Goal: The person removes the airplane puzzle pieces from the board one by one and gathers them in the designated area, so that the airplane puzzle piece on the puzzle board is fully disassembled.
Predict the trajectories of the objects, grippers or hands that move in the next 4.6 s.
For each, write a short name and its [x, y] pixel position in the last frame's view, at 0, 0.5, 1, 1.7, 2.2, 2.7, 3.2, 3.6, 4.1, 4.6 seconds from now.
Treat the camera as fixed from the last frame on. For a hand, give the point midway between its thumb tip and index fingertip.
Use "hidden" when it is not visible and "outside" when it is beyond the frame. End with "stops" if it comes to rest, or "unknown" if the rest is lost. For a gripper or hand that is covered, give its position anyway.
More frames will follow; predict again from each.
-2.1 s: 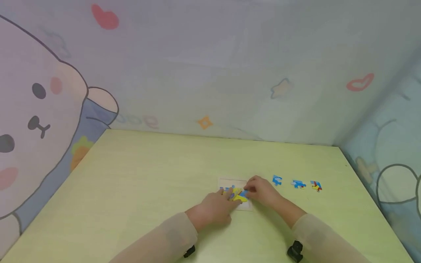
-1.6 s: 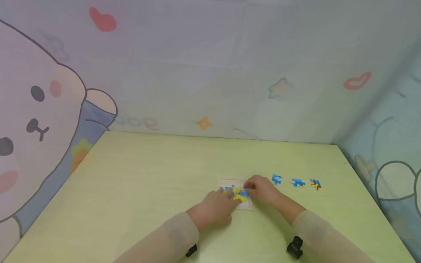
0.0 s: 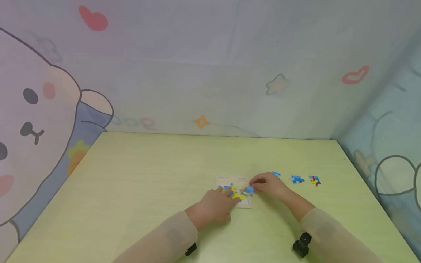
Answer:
blue and yellow puzzle piece with airplane nose: [247, 191] [252, 190] [258, 189] [278, 190] [287, 189] [300, 190] [308, 190] [314, 191] [319, 193] [321, 194]
right hand: [247, 181] [250, 181] [257, 181] [274, 183] [284, 182] [296, 184] [304, 183] [310, 184] [313, 186] [314, 186]

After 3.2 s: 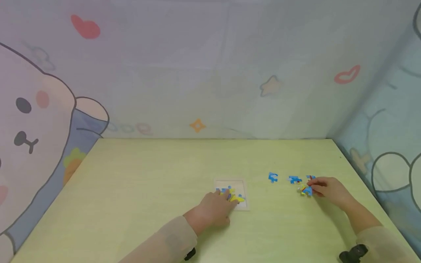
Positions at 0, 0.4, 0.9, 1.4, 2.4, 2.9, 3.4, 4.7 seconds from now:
blue and yellow puzzle piece with airplane nose: [306, 190] [312, 191] [317, 192] stops
right hand: [302, 183] [308, 184] [311, 186] [312, 186] [304, 180] [278, 177] [258, 178] [232, 186]

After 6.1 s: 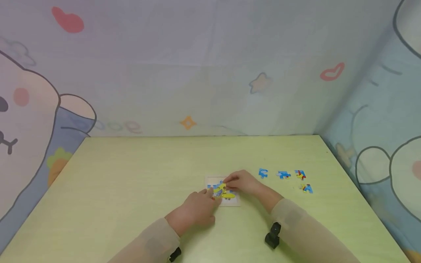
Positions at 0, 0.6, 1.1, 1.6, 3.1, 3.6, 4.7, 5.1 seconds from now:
mostly yellow puzzle piece with airplane body: [222, 188] [223, 188] [229, 186] [244, 185] [273, 185] [280, 186] [288, 187] [289, 187]
right hand: [223, 180] [223, 180] [230, 179] [244, 179] [270, 178] [276, 179] [284, 181] [284, 181]

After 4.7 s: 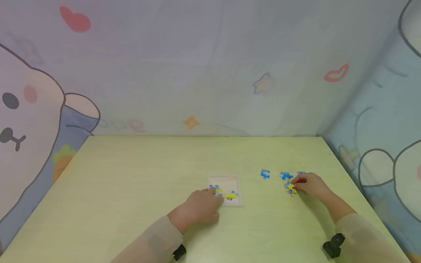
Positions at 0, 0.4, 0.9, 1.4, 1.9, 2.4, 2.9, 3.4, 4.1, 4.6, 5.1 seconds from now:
blue and yellow puzzle piece with airplane wing: [214, 188] [214, 188] [214, 188] [214, 188] [214, 188] [214, 188] [215, 189] [215, 189] [216, 189] [216, 189] [229, 188]
right hand: [287, 182] [287, 182] [286, 181] [267, 178] [241, 178] [221, 180] [218, 184] [217, 182] [217, 183] [217, 182] [228, 182]

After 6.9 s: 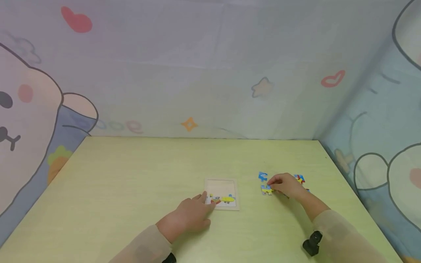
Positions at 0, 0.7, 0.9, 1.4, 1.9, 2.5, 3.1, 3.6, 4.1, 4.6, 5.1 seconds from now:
white and yellow corner puzzle piece: [231, 201] [231, 201] [231, 201] [231, 201] [230, 202] [230, 202] [240, 202] [260, 201] [279, 200] [297, 202] [310, 206]
left hand: [210, 206] [211, 209] [211, 210] [217, 212] stops
right hand: [264, 183] [264, 183] [262, 183] [242, 189] [230, 195] [228, 191] [237, 191] [255, 191] [273, 190] [290, 193] [302, 197]

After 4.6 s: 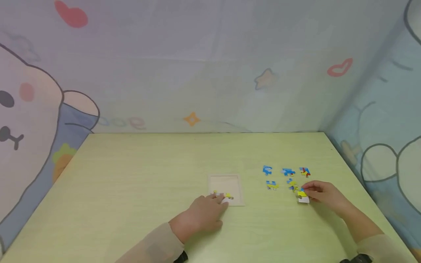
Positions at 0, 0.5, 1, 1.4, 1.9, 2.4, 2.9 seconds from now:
white and yellow corner puzzle piece: [303, 196] [316, 200] stops
left hand: [222, 207] [223, 206] [223, 206] [220, 207] [214, 207] stops
right hand: [295, 187] [308, 191] [308, 192] [308, 192] [295, 186] [267, 186] [248, 183]

